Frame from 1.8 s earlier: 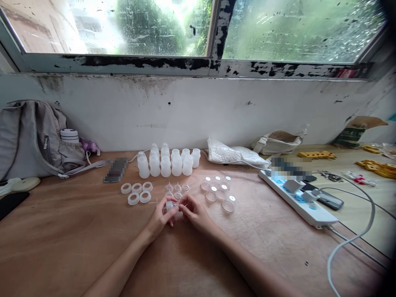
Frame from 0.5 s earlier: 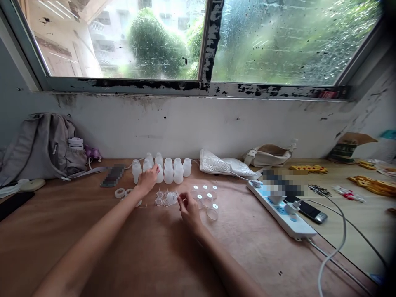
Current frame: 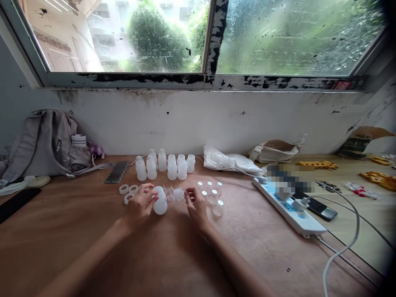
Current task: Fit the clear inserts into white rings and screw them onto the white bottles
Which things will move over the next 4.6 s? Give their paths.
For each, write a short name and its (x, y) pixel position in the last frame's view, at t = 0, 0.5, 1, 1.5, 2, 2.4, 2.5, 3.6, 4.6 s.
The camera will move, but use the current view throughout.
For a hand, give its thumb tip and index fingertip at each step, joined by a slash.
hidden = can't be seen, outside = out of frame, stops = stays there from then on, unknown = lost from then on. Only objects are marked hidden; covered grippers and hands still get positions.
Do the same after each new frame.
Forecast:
white ring with clear nipple fitted: (179, 195) (179, 193) (172, 198) (172, 199) (173, 203) (174, 204) (174, 204) (181, 210) (174, 194)
white plastic bottle: (160, 202) (161, 203) (158, 204) (158, 205) (159, 208) (160, 209) (160, 209) (171, 224) (164, 205)
left hand: (155, 196)/(158, 195) (168, 210)/(162, 197) (161, 211)/(158, 198) (161, 212)/(161, 199) (162, 215)/(163, 201) (163, 216)/(163, 202) (163, 216)/(163, 202) (178, 232)/(178, 229) (170, 212)/(168, 204)
right hand: (186, 192)/(185, 193) (188, 190)/(188, 190) (180, 195)/(181, 196) (179, 195)/(178, 195) (179, 195)/(183, 205) (180, 196)/(186, 206) (179, 197)/(186, 206) (175, 200)/(174, 203) (196, 187)/(200, 185)

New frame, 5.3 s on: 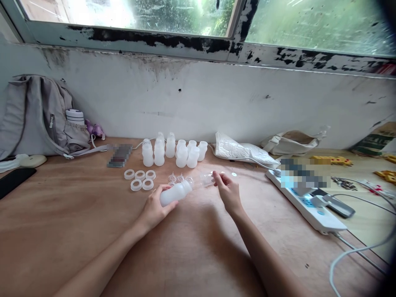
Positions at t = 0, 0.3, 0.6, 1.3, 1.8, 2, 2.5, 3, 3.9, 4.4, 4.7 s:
white ring with clear nipple fitted: (186, 186) (191, 192) (193, 198) (196, 203) (190, 197) (183, 186) (177, 146) (169, 140) stops
white plastic bottle: (172, 195) (175, 198) (176, 201) (179, 209) (174, 201) (170, 191) (177, 157) (168, 153) stops
clear bottle cap: (209, 180) (199, 189) (201, 196) (202, 202) (196, 196) (190, 184) (177, 142) (169, 136) stops
white screw ring: (148, 185) (148, 185) (148, 185) (148, 185) (148, 185) (148, 185) (148, 185) (147, 184) (161, 188) (172, 200) (173, 201)
clear silicone nipple: (189, 180) (189, 180) (189, 180) (189, 180) (189, 180) (189, 180) (189, 180) (189, 180) (189, 181) (181, 197) (180, 200)
left hand: (176, 202)/(172, 189) (176, 207)/(175, 192) (179, 210)/(177, 195) (181, 218)/(179, 202) (174, 208)/(175, 194) (170, 199)/(168, 185) (154, 183)/(150, 170) (153, 185)/(148, 172) (166, 194)/(164, 181) (173, 204)/(174, 192) (173, 205)/(175, 195)
right hand: (215, 172)/(211, 178) (203, 180)/(204, 189) (204, 184)/(196, 192) (207, 190)/(200, 201) (200, 186)/(190, 192) (189, 183)/(186, 181) (174, 150)/(177, 142) (168, 147)/(171, 139) (190, 181)/(189, 179) (183, 199)/(179, 190) (181, 203)/(175, 192)

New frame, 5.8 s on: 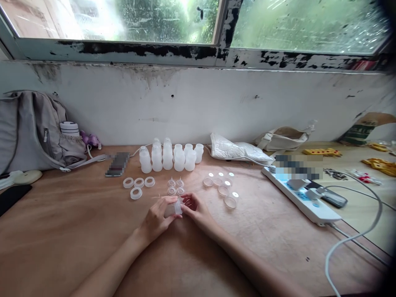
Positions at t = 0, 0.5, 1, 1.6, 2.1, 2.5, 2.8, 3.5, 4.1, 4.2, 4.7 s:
clear silicone nipple: (181, 205) (180, 204) (179, 210) (180, 211) (179, 210) (180, 211) (179, 213) (179, 212) (179, 208) stops
left hand: (179, 216)/(178, 202) (179, 213)/(180, 200) (177, 211)/(177, 206) (178, 213)/(180, 202) (177, 212)/(176, 206) (178, 207)/(179, 207) (178, 207)/(178, 210) (177, 208)/(177, 209) (177, 211)/(177, 205) (176, 212)/(177, 205) (172, 206)/(178, 206)
right hand: (181, 205)/(182, 198) (182, 204)/(178, 202) (180, 210)/(178, 207) (182, 212)/(178, 205) (181, 212)/(180, 206) (181, 207)/(180, 207) (181, 206)/(181, 211) (181, 208)/(180, 209) (182, 211)/(180, 206) (181, 212)/(179, 205) (180, 204)/(182, 209)

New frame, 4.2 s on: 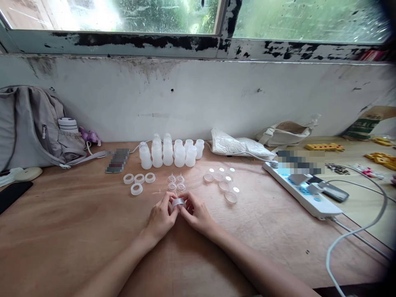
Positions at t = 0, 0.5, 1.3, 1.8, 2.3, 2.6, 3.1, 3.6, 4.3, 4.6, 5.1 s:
white screw ring: (178, 203) (174, 205) (172, 206) (171, 202) (163, 194) (161, 197) (159, 195) (159, 193) (171, 194) (167, 192) (169, 195)
clear silicone nipple: (179, 204) (178, 203) (178, 204) (174, 201) (167, 192) (161, 193) (158, 194) (158, 193) (167, 193) stops
white plastic bottle: (178, 146) (178, 146) (178, 146) (178, 146) (178, 146) (178, 146) (179, 144) (183, 131) (186, 199) stops
left hand: (176, 206)/(177, 200) (172, 200)/(178, 200) (178, 207)/(177, 201) (174, 203)/(177, 198) (167, 195)/(168, 189) (161, 190)/(164, 185) (163, 194)/(162, 190) (163, 192)/(163, 188) (168, 191)/(170, 189) (162, 188)/(165, 189) (166, 190)/(167, 190)
right hand: (181, 207)/(179, 200) (180, 199)/(182, 203) (181, 199)/(182, 204) (180, 199)/(183, 201) (185, 186)/(185, 187) (182, 142)/(185, 138) (176, 144)/(180, 142) (182, 130)/(189, 122) (183, 208)/(187, 191) (182, 210)/(182, 196) (185, 208)/(183, 191)

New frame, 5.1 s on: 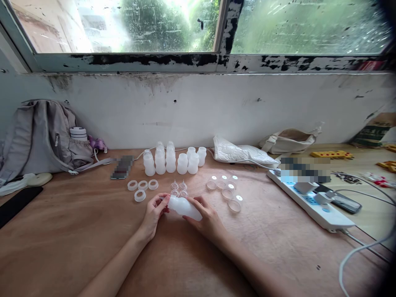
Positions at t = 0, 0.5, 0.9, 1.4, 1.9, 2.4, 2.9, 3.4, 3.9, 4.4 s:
white plastic bottle: (187, 209) (187, 210) (186, 211) (186, 212) (187, 214) (189, 214) (191, 221) (190, 207) (192, 202) (191, 202)
left hand: (169, 197)/(170, 197) (168, 198)/(168, 192) (174, 202)/(174, 199) (175, 203)/(173, 206) (176, 204)/(173, 202) (177, 207)/(173, 202) (174, 206)/(176, 199) (175, 207)/(174, 195) (174, 205)/(172, 194) (170, 198)/(168, 188)
right hand: (188, 216)/(185, 199) (185, 219)/(183, 203) (188, 219)/(183, 201) (192, 217)/(183, 200) (186, 221)/(183, 201) (187, 220)/(183, 201) (188, 218)/(184, 224) (196, 199)/(191, 203) (193, 209)/(194, 195) (193, 203)/(193, 195)

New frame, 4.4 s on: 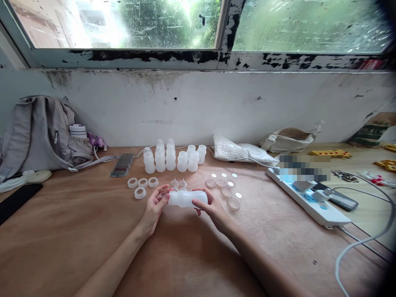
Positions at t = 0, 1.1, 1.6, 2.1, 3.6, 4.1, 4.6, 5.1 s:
white screw ring: (172, 198) (173, 196) (173, 195) (172, 200) (170, 188) (189, 202) (193, 206) (184, 197)
clear silicone nipple: (166, 197) (167, 195) (167, 195) (166, 199) (169, 180) (192, 196) (196, 205) (187, 193)
white plastic bottle: (191, 199) (192, 198) (192, 198) (190, 201) (172, 208) (180, 227) (186, 221) (179, 223)
left hand: (170, 195)/(168, 185) (170, 197)/(171, 189) (167, 194)/(168, 190) (167, 193)/(171, 193) (173, 197)/(177, 197) (191, 219)/(192, 222) (192, 231)/(193, 214) (189, 228)/(188, 226)
right hand: (193, 200)/(193, 192) (193, 200)/(195, 191) (193, 201)/(195, 192) (191, 204)/(193, 193) (190, 203)/(187, 202) (194, 210)/(186, 199) (183, 207)/(184, 206) (174, 199)/(170, 191)

